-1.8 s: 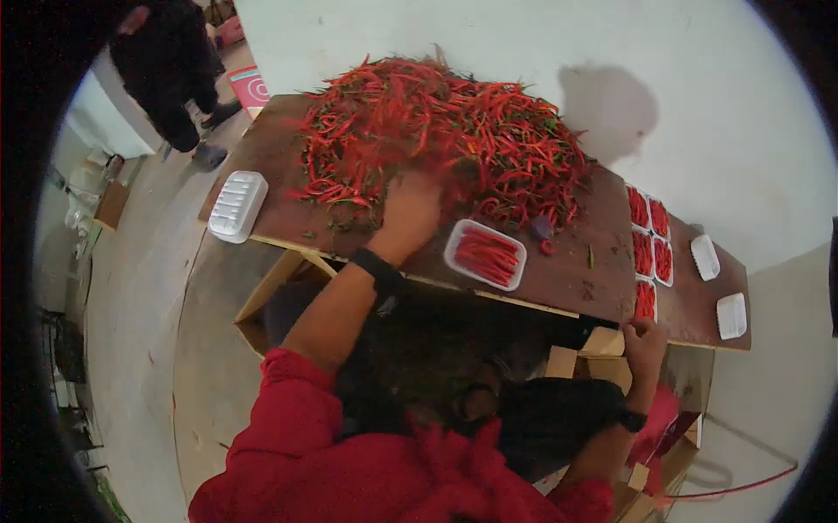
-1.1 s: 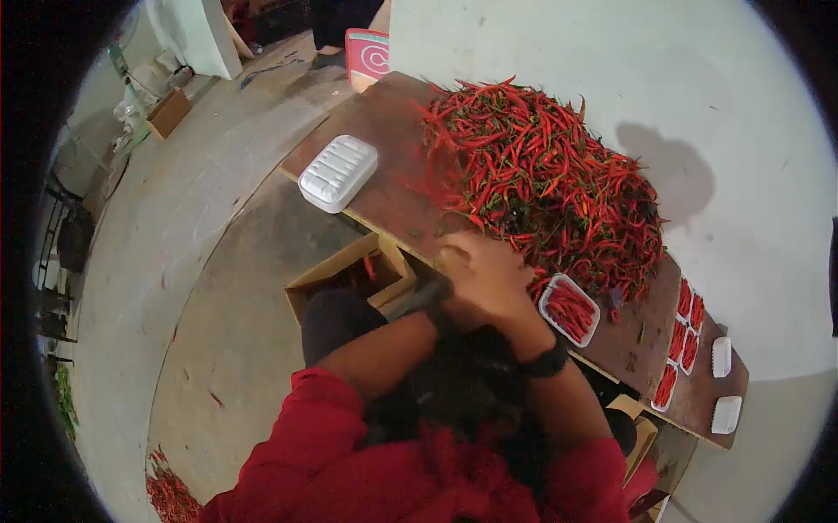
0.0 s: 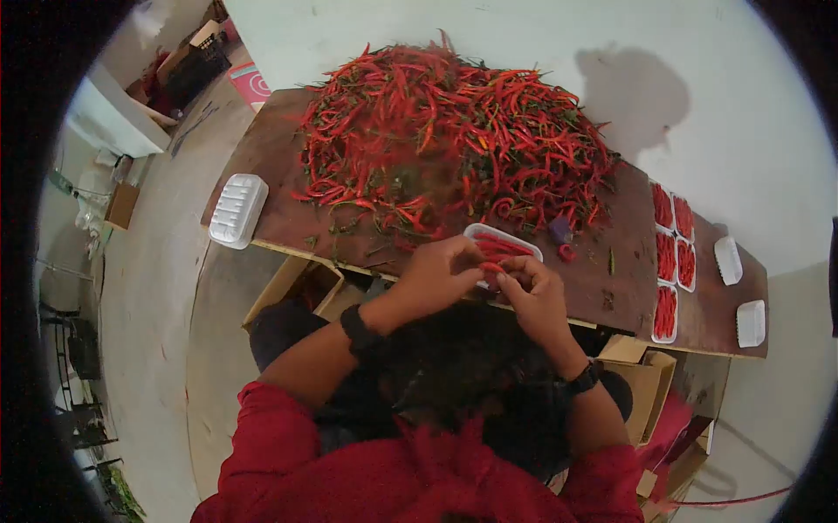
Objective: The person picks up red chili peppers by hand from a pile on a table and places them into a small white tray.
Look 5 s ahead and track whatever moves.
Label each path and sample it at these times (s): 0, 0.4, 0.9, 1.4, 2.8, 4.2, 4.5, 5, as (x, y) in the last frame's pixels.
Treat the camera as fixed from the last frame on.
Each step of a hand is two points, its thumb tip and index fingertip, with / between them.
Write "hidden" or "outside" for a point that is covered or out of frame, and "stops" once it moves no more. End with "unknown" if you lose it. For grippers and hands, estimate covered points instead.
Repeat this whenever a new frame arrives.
curved red chili pepper: (491, 267) (500, 279) (496, 284) (492, 295) (512, 237) (509, 243) stops
left hand: (483, 275)/(479, 258) (484, 285)/(479, 275) (476, 312)/(477, 301) (470, 275)/(472, 271) (482, 244)/(488, 232) (478, 252)/(488, 240) stops
right hand: (499, 278)/(500, 268) (515, 280)/(512, 274) (513, 284)/(509, 279) (498, 297)/(494, 289) (536, 260)/(543, 249) (531, 260)/(537, 252) stops

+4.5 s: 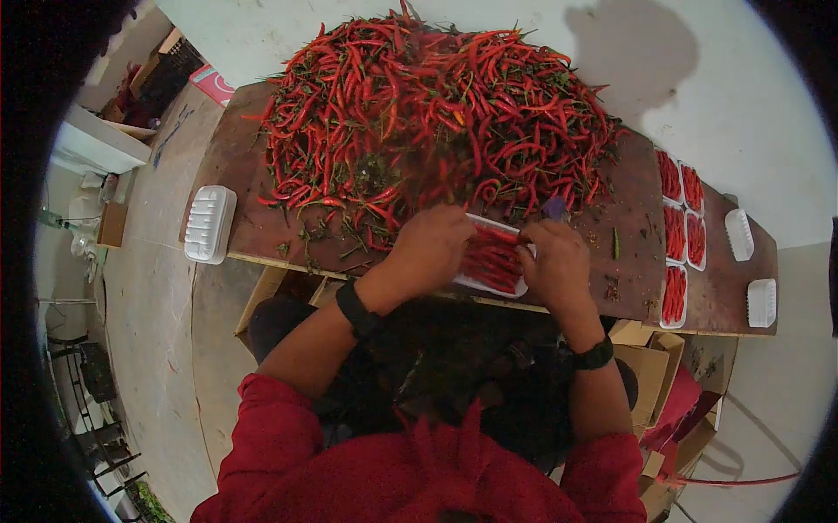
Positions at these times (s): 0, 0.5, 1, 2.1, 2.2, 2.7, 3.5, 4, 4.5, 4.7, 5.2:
red chili pepper: hidden hidden hidden hidden hidden hidden (410, 222) (446, 270) (462, 313) (463, 310) (487, 286)
left hand: (460, 245)/(470, 232) (461, 244)/(471, 233) (458, 245)/(471, 231) (468, 249)/(480, 238) (468, 248)/(480, 239) (411, 215)/(415, 204) (395, 229)/(391, 216) (418, 264)/(417, 263) (440, 312)/(439, 299) (442, 300)/(439, 288) (465, 291)/(470, 274)
right hand: (524, 249)/(529, 241) (521, 251)/(525, 244) (518, 251)/(519, 241) (519, 252)/(522, 243) (519, 253)/(522, 242) (507, 268)/(510, 257) (502, 274)/(508, 263) (473, 284)/(468, 258) (481, 326)/(483, 310) (480, 329)/(482, 318) (499, 297)/(502, 286)

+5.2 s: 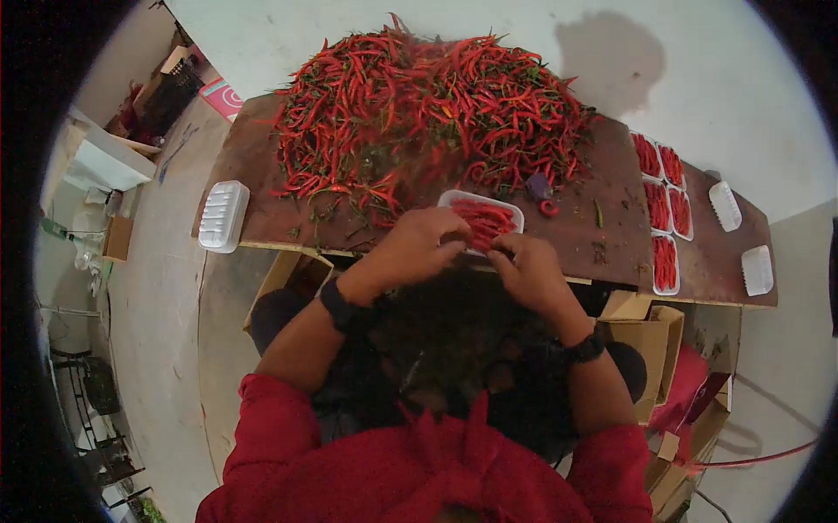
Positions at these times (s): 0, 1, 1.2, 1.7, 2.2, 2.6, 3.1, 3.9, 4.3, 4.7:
red chili pepper: (479, 245) (469, 236) (476, 252) (472, 242) (475, 221) (482, 217) (485, 205) (488, 211) (482, 212) hidden
left hand: (460, 247)/(463, 233) (450, 236)/(444, 230) (457, 239)/(453, 233) (468, 239)/(470, 229) (455, 206)/(461, 203) (461, 203)/(467, 200) (458, 207)/(458, 195) (458, 213)/(465, 197) stops
right hand: (492, 255)/(494, 247) (489, 247)/(487, 243) (489, 245)/(487, 240) (479, 242)/(474, 247) (491, 236)/(489, 228) (490, 232)/(492, 220) (510, 214)/(515, 203) (506, 226)/(508, 207) (501, 230)/(503, 210) (501, 227)/(500, 209)

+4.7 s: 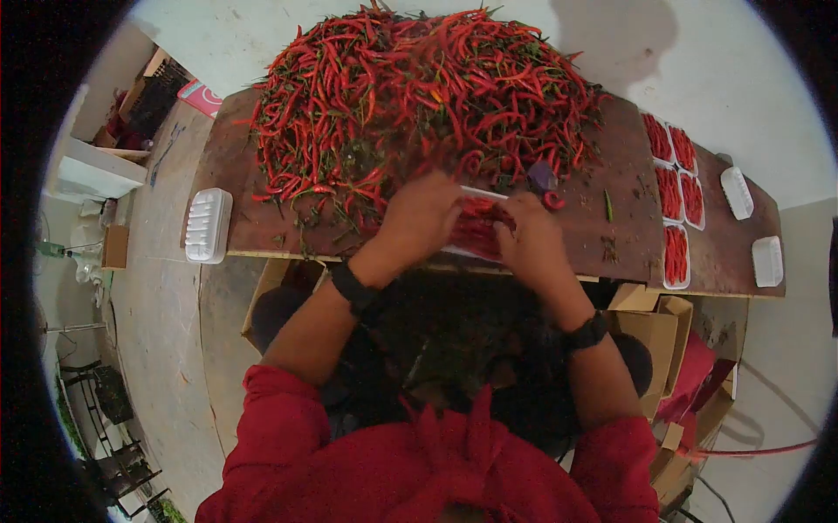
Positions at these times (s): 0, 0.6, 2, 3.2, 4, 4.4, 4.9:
slender red chili pepper: hidden (411, 240) (463, 242) (459, 266) (456, 252) (473, 213) (470, 216)
left hand: (456, 209)/(463, 195) (495, 352)/(519, 340) (451, 288)/(456, 272) (414, 281)/(403, 274) (444, 267)/(449, 250) (434, 225)/(434, 209) (437, 223)/(438, 207)
right hand: (500, 226)/(499, 206) (504, 207)/(502, 196) (464, 253)/(464, 239) (473, 281)/(473, 272) (463, 269)/(460, 257) (509, 231)/(512, 218) (503, 233)/(501, 218)

